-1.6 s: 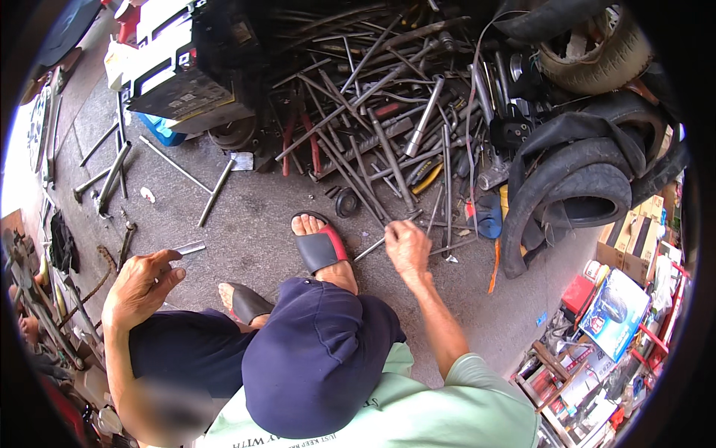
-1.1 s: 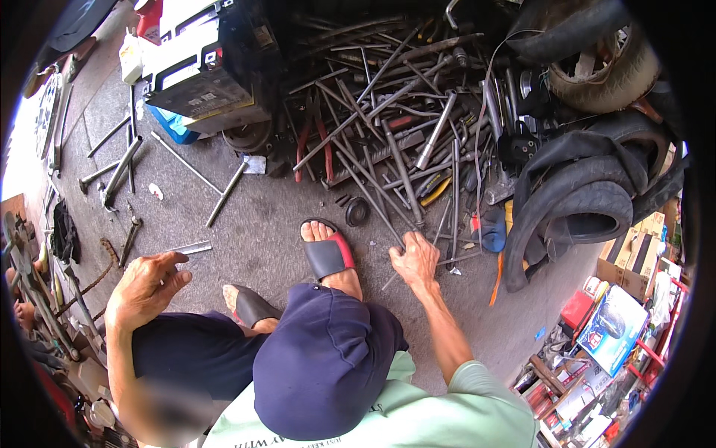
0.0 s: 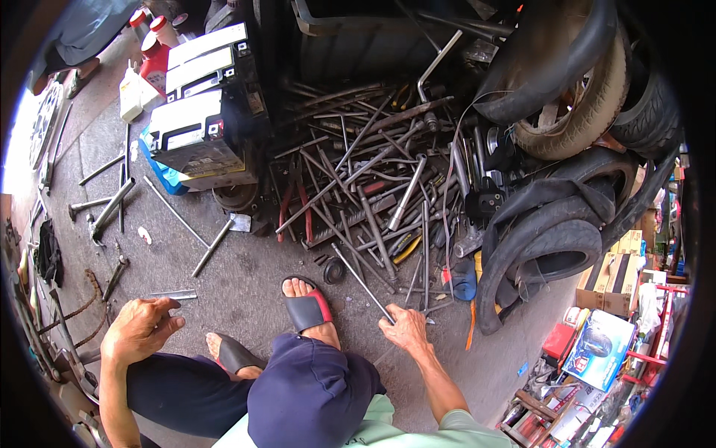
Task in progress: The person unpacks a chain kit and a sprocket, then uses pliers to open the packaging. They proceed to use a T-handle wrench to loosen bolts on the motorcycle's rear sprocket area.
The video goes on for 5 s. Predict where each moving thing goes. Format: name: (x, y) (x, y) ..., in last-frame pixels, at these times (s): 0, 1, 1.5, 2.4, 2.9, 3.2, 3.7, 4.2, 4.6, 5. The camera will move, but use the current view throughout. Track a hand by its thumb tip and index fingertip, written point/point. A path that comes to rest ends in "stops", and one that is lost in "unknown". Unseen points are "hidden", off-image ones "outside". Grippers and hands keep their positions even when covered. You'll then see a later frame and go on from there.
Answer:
steel T-handle socket wrench: (367, 289) (358, 143) (287, 163) (68, 268) (46, 361) hidden (72, 407) (72, 408) hidden hidden
left hand: (182, 323)/(174, 313) (189, 304)/(178, 296) (187, 280)/(181, 279) (55, 287)/(56, 262) unknown
right hand: (386, 318)/(392, 318) (364, 149)/(369, 158) (385, 172)/(387, 172) (128, 280)/(126, 270) (74, 352)/(53, 350) (78, 402)/(67, 400) (80, 401)/(70, 400) (79, 400)/(69, 399) (82, 418)/(74, 412) (90, 423)/(87, 411)

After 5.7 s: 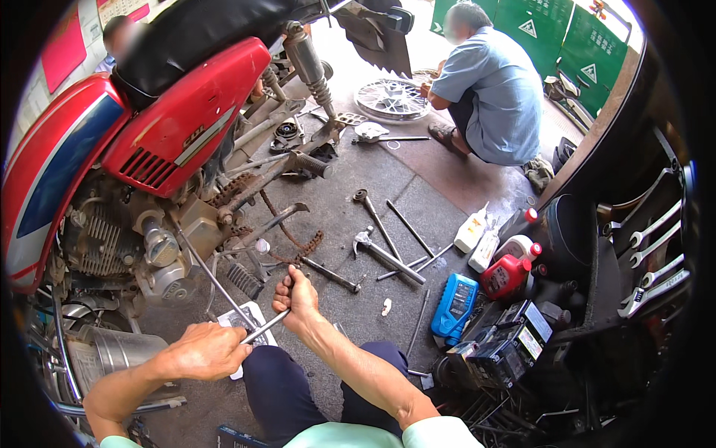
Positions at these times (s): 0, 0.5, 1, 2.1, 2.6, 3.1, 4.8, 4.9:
steel T-handle socket wrench: (222, 289) (219, 288) (231, 284) (246, 302) (250, 320) (250, 319) (267, 318) (266, 317)
left hand: (252, 351)/(235, 352) (269, 350)/(255, 348) (295, 324)/(292, 323) (243, 287)/(245, 298) (247, 306)/(246, 314) (244, 301)/(242, 306) (293, 350)/(285, 353) (293, 349)/(285, 352)
right hand: (294, 264)/(290, 282) (293, 261)/(303, 292) (258, 257)/(278, 284) (270, 332)/(266, 329) (270, 352)/(265, 348) (266, 338)/(259, 335) (317, 298)/(310, 307) (317, 298)/(312, 308)

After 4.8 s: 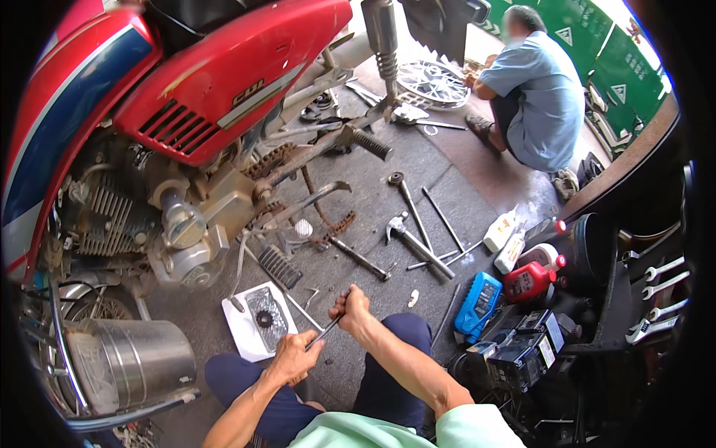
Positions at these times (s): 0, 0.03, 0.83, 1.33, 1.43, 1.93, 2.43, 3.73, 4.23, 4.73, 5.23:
steel T-handle socket wrench: (295, 305) (294, 303) (279, 296) (292, 297) (292, 295) (293, 297) (295, 294) (290, 301) (285, 299) (289, 303) (290, 306)
left hand: (324, 342)/(314, 345) (324, 342)/(314, 344) (319, 331)/(310, 329) (313, 306)/(317, 314) (315, 308)/(318, 313) (315, 307)/(318, 313) (315, 300)/(316, 305) (307, 311)/(309, 315) (308, 309)/(306, 316) (308, 310)/(309, 316) (302, 303)/(306, 313)
right hand: (349, 286)/(342, 295) (349, 285)/(344, 296) (314, 305)/(321, 321) (340, 324)/(343, 333) (342, 325)/(339, 335) (317, 330)/(316, 322) (309, 339)/(309, 340) (327, 340)/(331, 340) (318, 340)/(314, 325) (314, 338)/(314, 327) (338, 333)/(336, 308)

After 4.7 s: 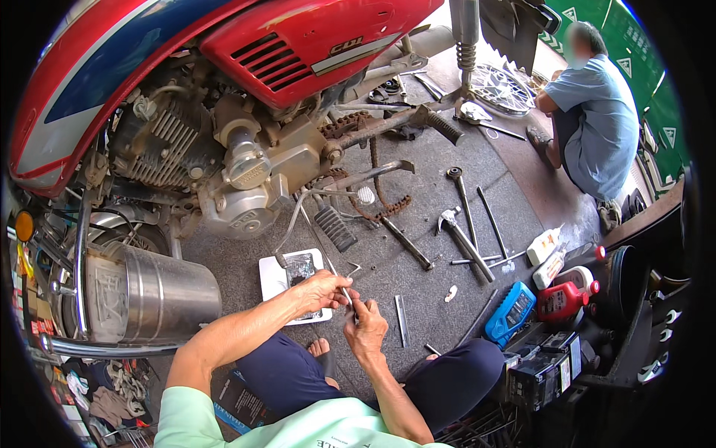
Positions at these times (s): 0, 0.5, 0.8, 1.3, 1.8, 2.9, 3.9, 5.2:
left hand: (351, 280)/(350, 287) (346, 273)/(348, 284) (351, 263)/(353, 272) (339, 263)/(339, 273) (336, 260)/(338, 270) (338, 274)/(340, 284) (344, 264)/(346, 275) (342, 253)/(341, 264)
right hand: (350, 310)/(353, 299) (379, 307)/(381, 283) (334, 335)/(335, 315) (364, 313)/(350, 299) (348, 317)/(341, 325) (348, 317)/(344, 319) (353, 329)/(343, 314) (355, 327)/(357, 302)

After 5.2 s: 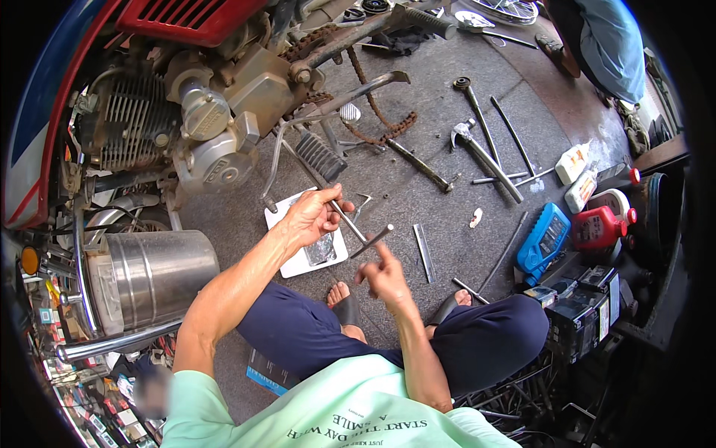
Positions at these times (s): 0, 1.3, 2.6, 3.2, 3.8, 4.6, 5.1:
steel T-handle socket wrench: (330, 202) (342, 216) (389, 244) (307, 166) (294, 151) (296, 144) (285, 145)
left hand: (338, 184)/(339, 197) (351, 205)/(354, 219) (278, 136)/(283, 136) (282, 137)/(289, 137) (295, 152)/(303, 154) (336, 186)/(332, 187) (309, 209)/(328, 227)
right hand: (366, 267)/(367, 238) (390, 246)/(406, 227) (389, 285)/(394, 287) (345, 249)/(341, 228) (337, 234)/(332, 212) (336, 231)/(337, 210) (328, 214)/(334, 213)

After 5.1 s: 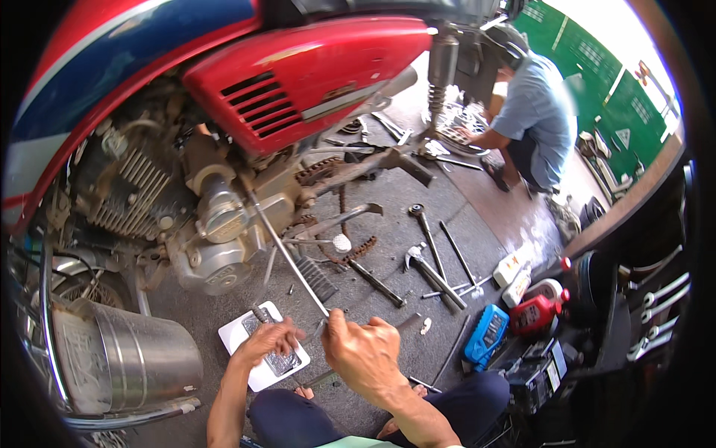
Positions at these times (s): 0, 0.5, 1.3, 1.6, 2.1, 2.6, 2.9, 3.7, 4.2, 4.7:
steel T-handle socket wrench: (295, 269) (299, 276) (304, 275) (310, 278) (313, 279) (315, 283) (319, 284) (312, 283) (316, 284) (318, 294)
left hand: (287, 320)/(300, 337) (311, 283)/(316, 298) (319, 278)/(329, 299) (316, 275)/(330, 294) (320, 276)/(333, 293) (344, 300)/(353, 317) (342, 299)/(347, 311) (332, 293)/(336, 308) (327, 286)/(337, 306) (320, 284)/(327, 309)
right hand: (331, 331)/(339, 330) (333, 323)/(341, 303) (393, 401)/(397, 377) (403, 386)/(367, 363) (381, 333)/(355, 349) (401, 377)/(399, 336) (355, 400)/(374, 351) (402, 368)/(399, 343) (369, 361)/(361, 333) (411, 375)/(449, 346)

